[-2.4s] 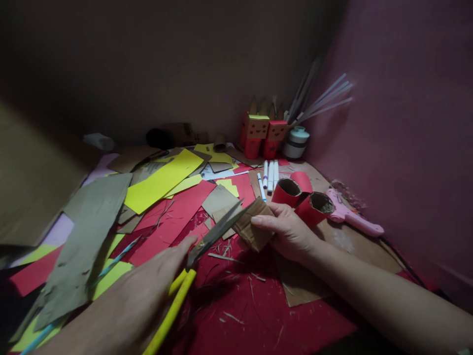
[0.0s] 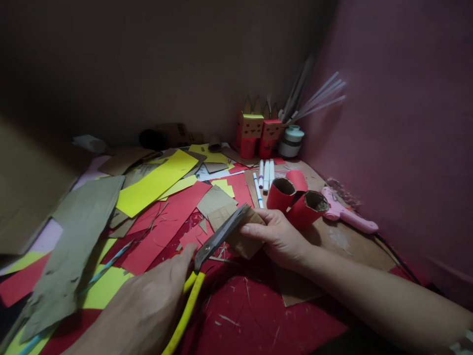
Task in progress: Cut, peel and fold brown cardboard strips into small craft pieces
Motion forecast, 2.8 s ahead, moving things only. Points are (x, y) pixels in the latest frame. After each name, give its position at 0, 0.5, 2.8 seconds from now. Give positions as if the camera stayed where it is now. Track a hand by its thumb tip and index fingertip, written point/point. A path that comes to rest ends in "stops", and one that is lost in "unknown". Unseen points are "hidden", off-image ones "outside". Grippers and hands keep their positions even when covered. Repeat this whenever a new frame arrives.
scissors with yellow and red handles: (198, 264) (197, 267) (178, 244)
left hand: (189, 282)/(201, 258) (179, 295)/(199, 263) (201, 260)/(206, 275)
right hand: (242, 229)/(233, 222) (240, 231)/(233, 224) (240, 239)/(225, 227)

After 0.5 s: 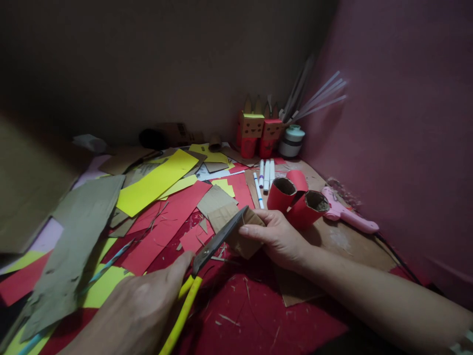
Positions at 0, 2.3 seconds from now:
scissors with yellow and red handles: (197, 266) (178, 243)
left hand: (179, 294)/(199, 262) (201, 260)/(206, 275)

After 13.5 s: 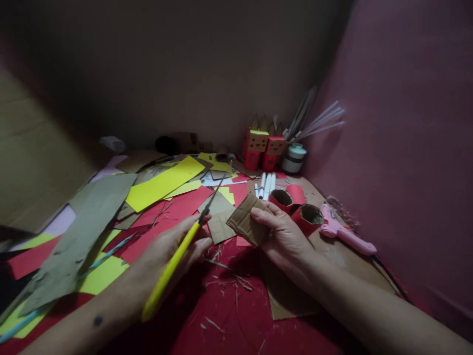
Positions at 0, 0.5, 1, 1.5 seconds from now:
scissors with yellow and red handles: (195, 228) (196, 226) (189, 221) (205, 232)
small folded brown cardboard piece: (248, 219) (234, 239) (231, 228) (231, 271)
left hand: (214, 237)/(212, 221) (222, 251)/(218, 233) (221, 240)/(211, 234) (226, 259)/(225, 224)
right hand: (252, 211)/(254, 205) (235, 234)/(236, 224) (230, 244)/(227, 235) (239, 278)/(233, 271)

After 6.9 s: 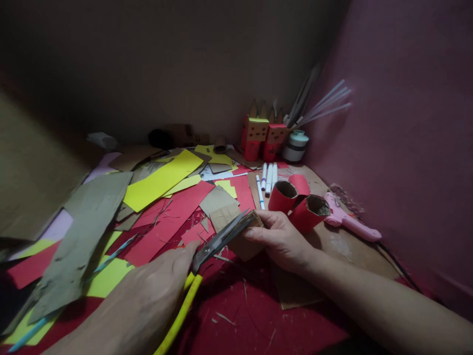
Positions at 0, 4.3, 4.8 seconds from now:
scissors with yellow and red handles: (196, 267) hidden (187, 226)
small folded brown cardboard piece: (246, 237) (233, 246) (248, 232)
right hand: (244, 234)/(234, 219) (241, 267)/(225, 222) (241, 249)/(231, 220)

